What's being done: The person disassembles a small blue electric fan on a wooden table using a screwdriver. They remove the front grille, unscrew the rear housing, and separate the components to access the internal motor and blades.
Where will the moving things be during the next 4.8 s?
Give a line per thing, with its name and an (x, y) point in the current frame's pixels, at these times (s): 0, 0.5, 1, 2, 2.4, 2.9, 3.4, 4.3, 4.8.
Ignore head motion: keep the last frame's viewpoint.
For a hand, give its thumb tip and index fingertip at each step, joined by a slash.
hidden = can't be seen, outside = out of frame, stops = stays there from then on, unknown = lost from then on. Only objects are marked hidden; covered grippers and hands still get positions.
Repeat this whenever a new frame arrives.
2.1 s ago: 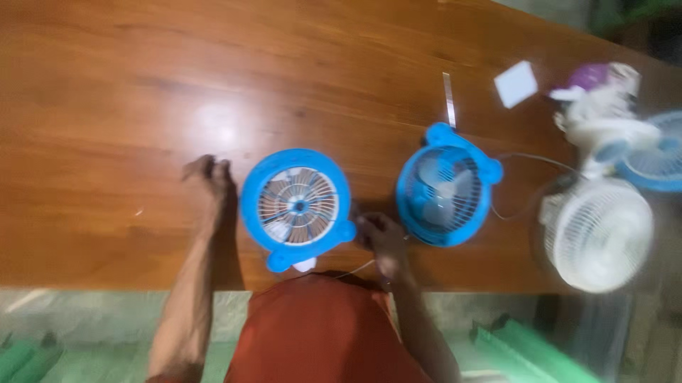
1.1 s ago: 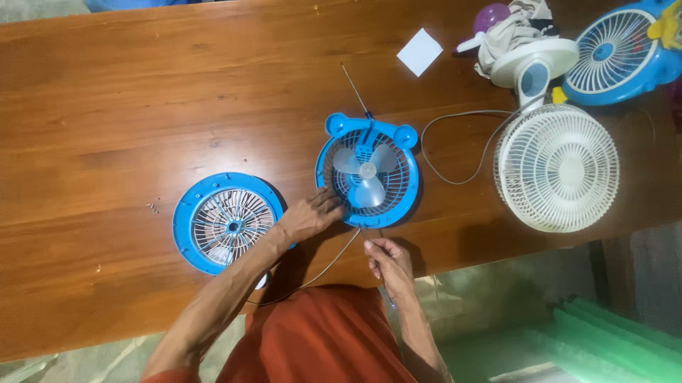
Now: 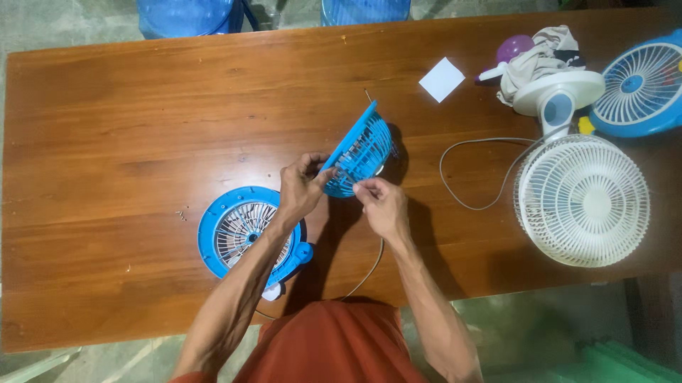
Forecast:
blue rear fan housing with blades: (358, 152) (358, 151) (359, 153) (362, 154) (362, 158) (364, 164) (371, 179) (366, 203) (366, 203)
screwdriver with purple handle: (371, 194) (368, 191) (376, 197) (371, 196) (377, 206) (387, 227) (407, 255) (372, 254) hidden
left hand: (333, 169)/(329, 157) (333, 168)/(328, 157) (334, 170)/(330, 159) (337, 177)/(332, 165) (343, 186)/(339, 172) (356, 199)/(353, 184) (357, 234)/(368, 222) (340, 245)/(339, 221) (269, 248)/(277, 242)
right hand: (356, 186)/(358, 187) (353, 182)/(354, 181) (354, 181)/(357, 179) (356, 183)/(360, 182) (359, 195)/(365, 192) (374, 217)/(378, 212) (393, 245)/(394, 241) (355, 244)/(355, 242) (287, 251)/(286, 251)

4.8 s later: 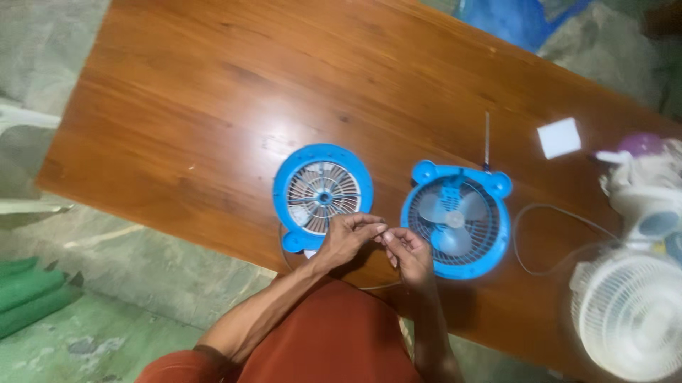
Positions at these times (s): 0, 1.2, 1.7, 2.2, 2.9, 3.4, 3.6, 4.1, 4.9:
blue and white front fan grille: (323, 197) (323, 197) (323, 197) (323, 197) (324, 199) (324, 201) (322, 199) (322, 187) (358, 166)
screwdriver with purple handle: hidden (355, 218) (356, 227) (349, 241) (378, 251) (366, 283) (352, 285) (369, 257) (391, 224)
left hand: (379, 227)/(383, 223) (258, 135)/(259, 132) (258, 136)/(257, 132) (254, 148)/(252, 144) (271, 187)/(261, 179) (280, 215)/(271, 208) (283, 222)/(273, 214) (283, 192)/(282, 201) (311, 172)/(317, 161)
right hand: (388, 235)/(383, 234) (356, 189)/(352, 193) (367, 193)/(358, 197) (362, 210)/(351, 213) (398, 221)/(387, 220) (382, 248)/(371, 247) (357, 268)/(347, 263) (348, 260)/(357, 243) (375, 206)/(382, 204)

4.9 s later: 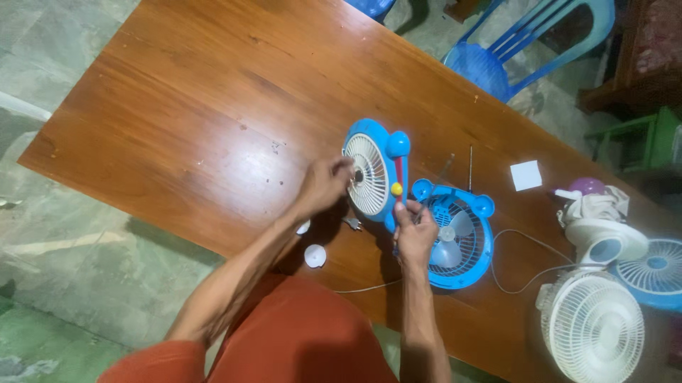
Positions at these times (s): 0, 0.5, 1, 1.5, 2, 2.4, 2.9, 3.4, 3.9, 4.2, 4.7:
blue and white front fan grille: (374, 173) (353, 158) (331, 169) (342, 171) (343, 171) (343, 170) (348, 171) (345, 172) stops
screwdriver with purple handle: (410, 222) (382, 205) (370, 207) (346, 219) (340, 212) (341, 213) (346, 207) (344, 204) stops
small yellow knob: (396, 188) (353, 180) hidden hidden hidden hidden hidden hidden hidden hidden hidden
left hand: (351, 168)/(352, 160) (363, 190)/(347, 169) (306, 181)/(300, 164) (306, 187)/(303, 169) (307, 187)/(303, 174) (308, 188)/(304, 176) (311, 189)/(309, 178) (312, 189)/(307, 175) (311, 193)/(306, 179) stops
right hand: (398, 206)/(402, 205) (360, 203)/(361, 202) (361, 221)/(359, 206) (350, 228)/(350, 222) (345, 221)/(346, 217) (347, 223)/(347, 218) (360, 211)/(358, 214) (351, 212)/(356, 212) (350, 205)/(361, 205) (353, 198)/(366, 210) (353, 195)/(367, 210)

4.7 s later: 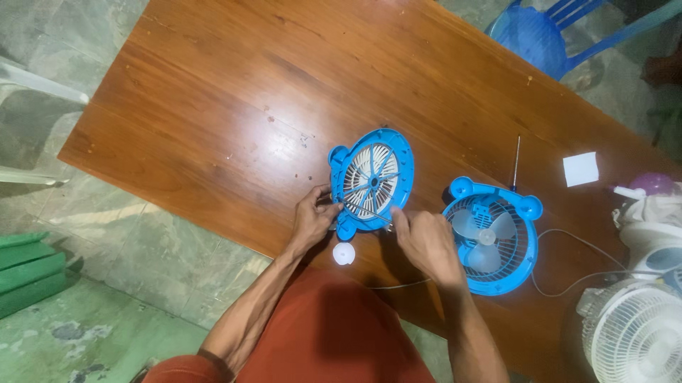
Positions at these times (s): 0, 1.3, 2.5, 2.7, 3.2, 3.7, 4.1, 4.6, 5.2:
left hand: (340, 205)/(335, 186) (344, 210)/(337, 190) (346, 213)/(340, 195) stops
right hand: (390, 213)/(404, 227) (392, 219)/(399, 215) (392, 220)/(399, 212) (401, 209)/(407, 217) (400, 217)/(412, 196) (406, 216)/(418, 194) (411, 206)/(425, 191) stops

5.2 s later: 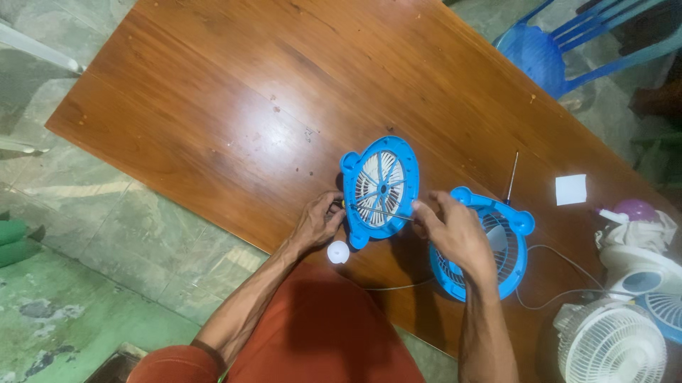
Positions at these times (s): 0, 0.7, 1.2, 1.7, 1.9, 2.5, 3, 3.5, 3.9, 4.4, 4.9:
screwdriver with purple handle: (397, 216) (396, 215) (396, 218) (397, 223) (417, 222) (369, 191) (374, 191) (377, 190) (375, 192) (380, 200) (391, 206)
small yellow knob: (344, 202) (342, 202) hidden hidden hidden hidden (344, 205) (340, 203) (333, 202) (325, 204) (313, 188)
left hand: (343, 212)/(343, 195) (343, 209)/(342, 194) (341, 209)/(339, 194) (338, 209)/(338, 195) (332, 209)/(337, 194) (342, 206)/(346, 202) (338, 206)/(344, 202) (334, 201)/(343, 198) (324, 202)/(336, 195) (326, 205)/(326, 199) (312, 190)/(309, 187)
right hand: (412, 212)/(429, 192) (408, 223)/(414, 197) (406, 228)/(410, 207) (409, 236)/(414, 226) (411, 217)/(407, 218) (357, 207)/(358, 213) (357, 207)/(357, 216) (359, 207)/(362, 216) (359, 207)/(360, 214) (363, 207)/(364, 214) (376, 217)/(376, 224)

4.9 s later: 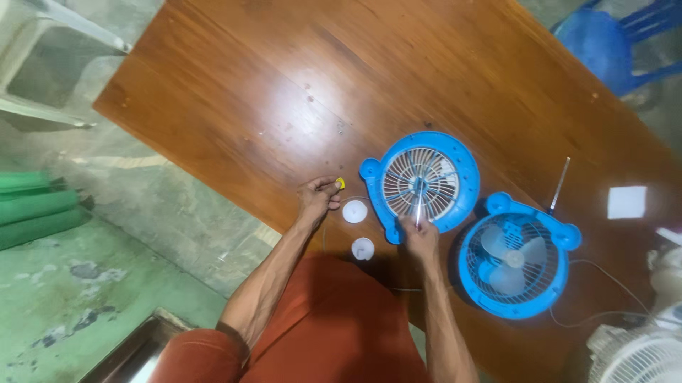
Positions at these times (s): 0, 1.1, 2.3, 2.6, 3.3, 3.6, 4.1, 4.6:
blue and white front fan grille: (420, 184) (424, 187) (406, 189) (407, 196) (452, 172) (436, 169) (441, 167) (417, 174)
screwdriver with purple handle: (420, 206) (453, 235) (445, 227) (450, 231) (455, 236) (453, 249) (456, 245) (456, 221)
small yellow knob: (340, 183) (356, 177) (356, 177) (356, 177) (356, 177) (356, 177) (356, 177) hidden
left hand: (339, 183)/(337, 179) (387, 153)/(382, 145) (415, 152)/(411, 134) (416, 162)/(414, 154) (430, 178)/(437, 159) (419, 191)/(435, 179) (414, 169)/(414, 150) (392, 154)/(384, 139)
right hand: (403, 217)/(402, 224) (447, 243)/(450, 231) (446, 244)/(446, 235) (455, 248)/(451, 240) (466, 265)/(462, 253) (462, 273)/(456, 263) (465, 275)/(461, 266) (460, 232)/(462, 226)

